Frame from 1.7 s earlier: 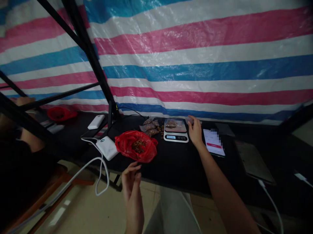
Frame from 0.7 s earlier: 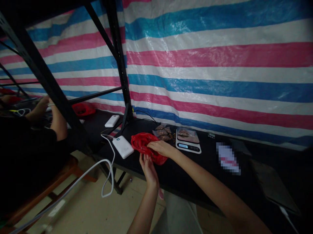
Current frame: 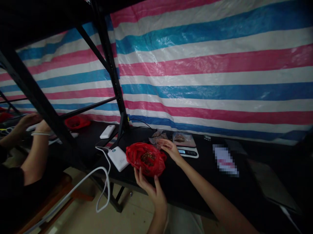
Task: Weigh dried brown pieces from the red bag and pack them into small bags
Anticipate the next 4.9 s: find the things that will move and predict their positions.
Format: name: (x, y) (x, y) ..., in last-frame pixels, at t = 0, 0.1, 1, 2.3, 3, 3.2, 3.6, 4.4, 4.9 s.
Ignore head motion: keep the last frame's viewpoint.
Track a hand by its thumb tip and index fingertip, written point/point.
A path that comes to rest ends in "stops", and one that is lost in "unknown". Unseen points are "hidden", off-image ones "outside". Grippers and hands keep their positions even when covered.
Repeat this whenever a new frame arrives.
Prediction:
small clear plastic scoop cup: (159, 143) (163, 141) (174, 133) (186, 132) (202, 132) (201, 131) (197, 132) stops
small clear bag of brown pieces: (181, 138) (181, 138) (181, 138) (181, 138) (190, 138) (191, 138) (193, 139) (191, 141) (190, 141)
left hand: (156, 174)/(145, 167) (169, 179)/(162, 167) unknown
right hand: (161, 146)/(160, 140) (165, 143)/(164, 137) (174, 135)/(174, 130) (188, 135)/(188, 129) (205, 135)/(206, 133) (205, 134)/(204, 130) (200, 135)/(198, 129) (201, 135)/(200, 132) (200, 137)/(203, 136)

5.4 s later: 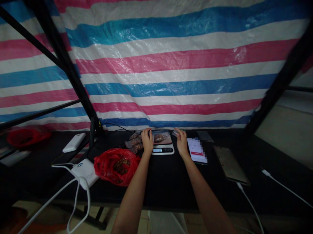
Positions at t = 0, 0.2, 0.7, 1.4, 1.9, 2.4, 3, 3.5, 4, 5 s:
small clear bag of brown pieces: (160, 137) (160, 137) (160, 137) (160, 138) (161, 138) (163, 140) stops
left hand: (151, 131)/(152, 129) (150, 131)/(152, 129) (150, 131)/(152, 130) (150, 131)/(152, 129) (154, 131)/(154, 129) (161, 133)/(163, 133) (162, 134)/(161, 135) (166, 138)/(165, 136) (162, 133)/(163, 134) (161, 133)/(161, 134)
right hand: (178, 133)/(175, 129) (175, 134)/(177, 131) (176, 136)/(177, 134) (169, 137)/(171, 137) (167, 138)/(167, 138) (169, 135)/(165, 135) (167, 136)/(166, 136) (171, 133)/(170, 133) stops

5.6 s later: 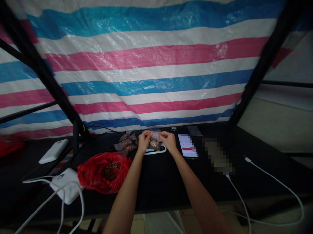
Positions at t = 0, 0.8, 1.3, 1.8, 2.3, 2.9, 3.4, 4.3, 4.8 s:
small clear bag of brown pieces: (155, 142) (157, 145) (159, 144) (129, 135) (125, 137) stops
loose dried brown pieces: hidden hidden hidden (138, 145) (135, 146) (132, 148) (133, 150) (135, 156) (136, 156)
left hand: (153, 133)/(153, 134) (157, 135)/(156, 137) (156, 136)/(156, 138) (121, 132)/(122, 132) (136, 141)/(138, 137) (121, 152)/(123, 146) (117, 151)/(119, 146) (119, 150)/(121, 146) (119, 150)/(122, 146)

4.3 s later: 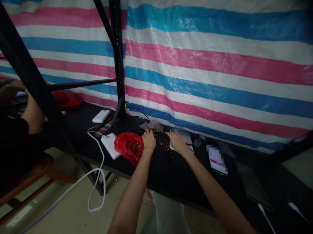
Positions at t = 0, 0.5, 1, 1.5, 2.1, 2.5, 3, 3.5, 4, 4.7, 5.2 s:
loose dried brown pieces: (164, 146) (165, 147) (168, 151) (172, 157) (176, 159) (177, 158) (174, 159) (170, 159) (174, 158) (177, 156) (140, 145)
left hand: (152, 135)/(153, 133) (152, 135)/(153, 133) (152, 135)/(152, 132) (162, 138)/(165, 131) (178, 164)/(175, 148) (174, 163)/(179, 160) (170, 156)/(172, 154) (148, 142)/(148, 140) (141, 146)/(143, 145) (138, 145)/(139, 143) (140, 156)/(136, 154)
right hand: (172, 139)/(166, 134) (169, 145)/(166, 145) (161, 146)/(160, 141) (179, 163)/(179, 153) (181, 167)/(178, 155) (189, 165)/(183, 161) (184, 161)/(179, 158) (166, 160)/(166, 155) (172, 157)/(171, 158) (175, 156)/(172, 157) (142, 142)/(140, 142)

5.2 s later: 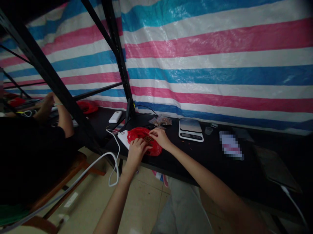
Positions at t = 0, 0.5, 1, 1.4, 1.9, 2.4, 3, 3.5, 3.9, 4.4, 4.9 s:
left hand: (149, 146)/(146, 145) (155, 152)/(153, 150) (162, 148)/(162, 148) (162, 148)/(162, 147) (185, 147)/(188, 143) (181, 147)/(184, 146) (178, 145)/(183, 148) (175, 152)/(179, 156) (176, 157)/(180, 158) (182, 162)/(185, 161) (178, 157)/(181, 160)
right hand: (150, 135)/(148, 135) (165, 135)/(161, 135) (192, 148)/(192, 147) (190, 146)/(190, 146) (196, 143)/(193, 142) (195, 143)/(192, 142) (197, 142)/(193, 139) (196, 142)/(192, 140) (195, 143)/(192, 143) stops

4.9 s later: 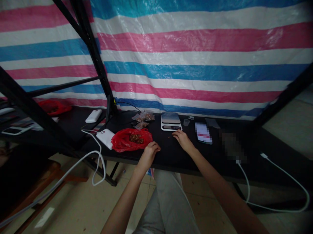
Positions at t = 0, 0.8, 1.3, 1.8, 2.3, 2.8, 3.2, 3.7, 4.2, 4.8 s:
empty small clear zip bag: hidden hidden hidden hidden hidden hidden hidden (211, 121) (165, 116) (159, 114)
left hand: (160, 149)/(162, 151) (150, 149)/(153, 145) (157, 153)/(160, 152) (134, 140)/(136, 137) (167, 145)/(166, 146) (164, 146)/(164, 145) (163, 144)/(163, 145) (166, 143)/(164, 146) (172, 127)/(170, 125) (165, 123)/(162, 123)
right hand: (174, 135)/(172, 135) (150, 132)/(148, 132) (161, 135)/(161, 133) (165, 139)/(164, 135) (168, 137)/(168, 136) (148, 127)/(146, 127) (171, 119)/(168, 118) (216, 125)/(214, 126) (171, 120)/(170, 119) (172, 123)/(172, 120)

